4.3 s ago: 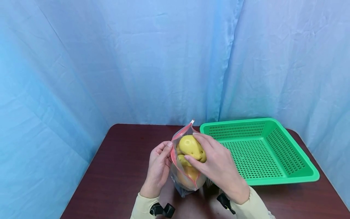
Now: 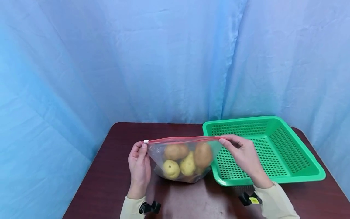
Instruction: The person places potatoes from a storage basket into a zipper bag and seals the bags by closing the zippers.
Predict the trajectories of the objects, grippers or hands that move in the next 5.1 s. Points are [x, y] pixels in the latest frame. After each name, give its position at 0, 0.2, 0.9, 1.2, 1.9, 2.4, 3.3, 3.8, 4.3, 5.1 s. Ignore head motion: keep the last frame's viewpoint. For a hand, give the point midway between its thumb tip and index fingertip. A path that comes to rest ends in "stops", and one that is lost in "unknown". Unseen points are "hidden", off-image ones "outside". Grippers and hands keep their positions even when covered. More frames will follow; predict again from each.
left hand: [150, 142] [150, 141] [149, 145] [149, 145] [150, 146] [152, 147] [157, 144] [159, 144] [158, 144] [156, 144]
right hand: [221, 139] [221, 138] [204, 138] [186, 140] [157, 145] [155, 148] [163, 146] [166, 147] [172, 147] [179, 148]

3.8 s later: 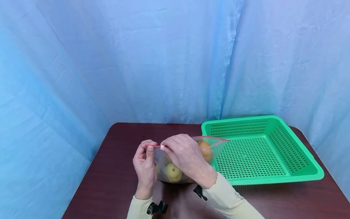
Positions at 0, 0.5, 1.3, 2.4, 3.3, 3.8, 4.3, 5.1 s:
right hand: [165, 146] [170, 147] [177, 147] [185, 147] [187, 147] [190, 146] [192, 146] [195, 146]

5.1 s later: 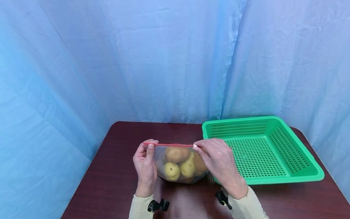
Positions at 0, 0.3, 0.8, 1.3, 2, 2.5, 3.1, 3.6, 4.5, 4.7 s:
right hand: [196, 146] [197, 146] [198, 146] [201, 146] [202, 146] [204, 147] [206, 147] [208, 147] [212, 146] [213, 147]

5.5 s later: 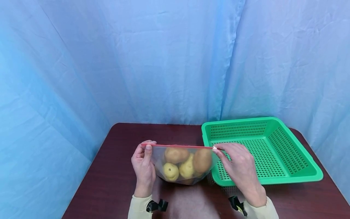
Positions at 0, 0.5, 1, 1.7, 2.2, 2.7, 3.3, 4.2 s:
yellow potato: [171, 172] [171, 172] [171, 172] [171, 172] [171, 172] [171, 172] [172, 169] [169, 180]
left hand: [155, 142] [156, 142] [156, 141] [155, 141] [155, 142] [155, 141] [162, 143] [164, 153]
right hand: [216, 147] [217, 148] [219, 148] [223, 149] [225, 149] [226, 149] [217, 149] [208, 143]

